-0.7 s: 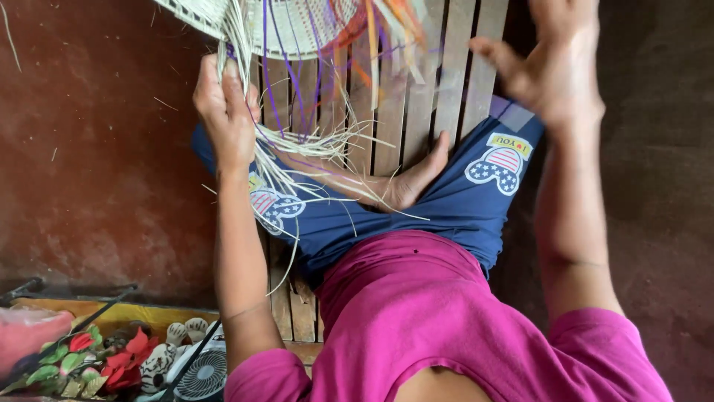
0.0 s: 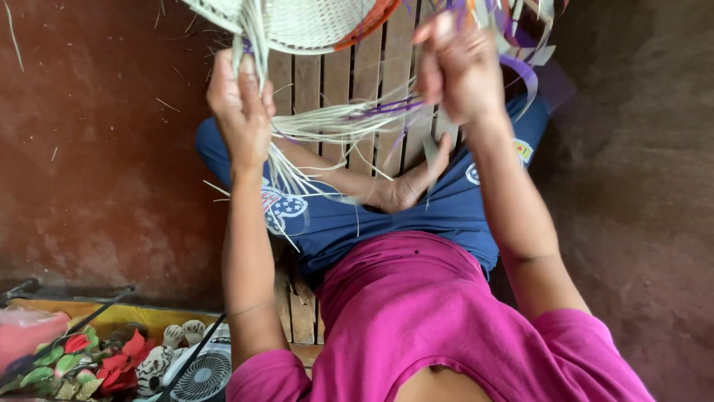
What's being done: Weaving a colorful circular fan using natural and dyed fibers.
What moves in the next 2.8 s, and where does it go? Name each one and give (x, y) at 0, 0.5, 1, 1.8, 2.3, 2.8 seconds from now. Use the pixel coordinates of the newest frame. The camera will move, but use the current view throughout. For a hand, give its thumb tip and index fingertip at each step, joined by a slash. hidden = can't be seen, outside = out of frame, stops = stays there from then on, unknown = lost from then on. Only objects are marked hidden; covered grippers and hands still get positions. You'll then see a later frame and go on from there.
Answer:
colorful circular woven fan with loose fibers: (307, 20) (294, 21) (331, 21) (139, 14) (402, 31) (418, 38)
left hand: (248, 62)/(258, 71) (248, 60)/(256, 64) (304, 75)/(308, 80) (36, 83)/(42, 75) (354, 86)/(355, 85) (376, 105)/(377, 117)
right hand: (437, 23)/(413, 45) outside/(542, 9) (400, 5)/(396, 7) (357, 51)/(347, 41) unknown

